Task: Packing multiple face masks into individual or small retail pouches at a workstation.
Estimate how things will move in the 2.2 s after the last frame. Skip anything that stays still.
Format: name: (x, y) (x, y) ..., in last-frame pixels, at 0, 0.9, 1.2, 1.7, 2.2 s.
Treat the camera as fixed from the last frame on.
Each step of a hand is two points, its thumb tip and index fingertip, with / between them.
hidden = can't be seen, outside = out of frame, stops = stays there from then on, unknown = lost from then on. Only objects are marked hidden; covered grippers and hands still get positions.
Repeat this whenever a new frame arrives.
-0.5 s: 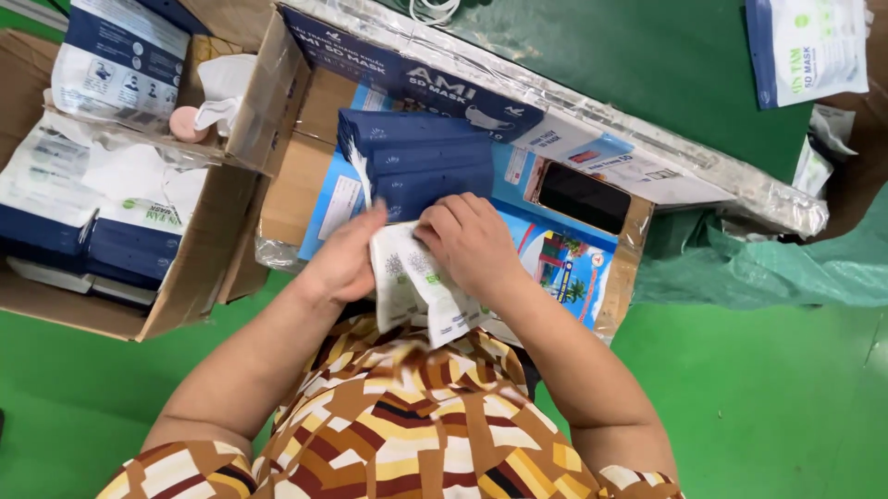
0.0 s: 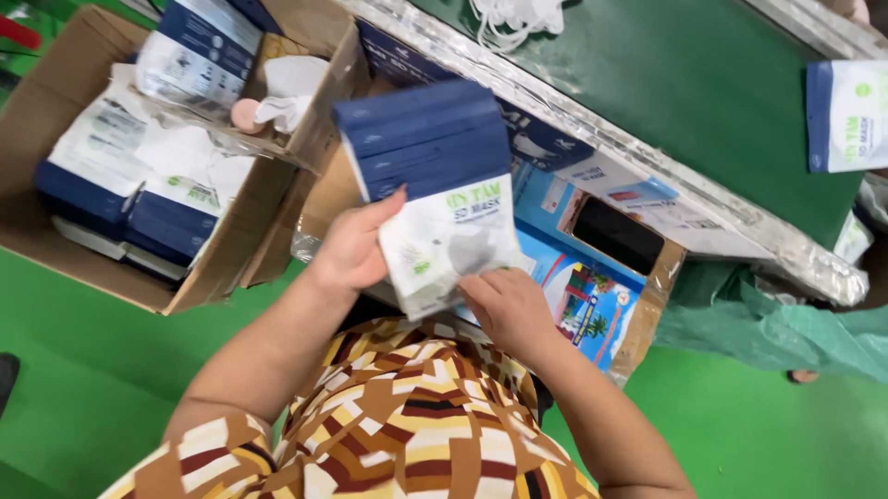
stack of blue and white mask pouches: (433, 198) (432, 169) (430, 165) (423, 170) (423, 170)
left hand: (403, 195)/(438, 196) (417, 208)/(450, 186) (422, 217)/(460, 176) (423, 257)/(434, 261) (414, 57)/outside
right hand: (465, 297)/(464, 289) (511, 335)/(512, 330) (511, 323)/(512, 317) (464, 276)/(462, 250) (500, 291)/(502, 277)

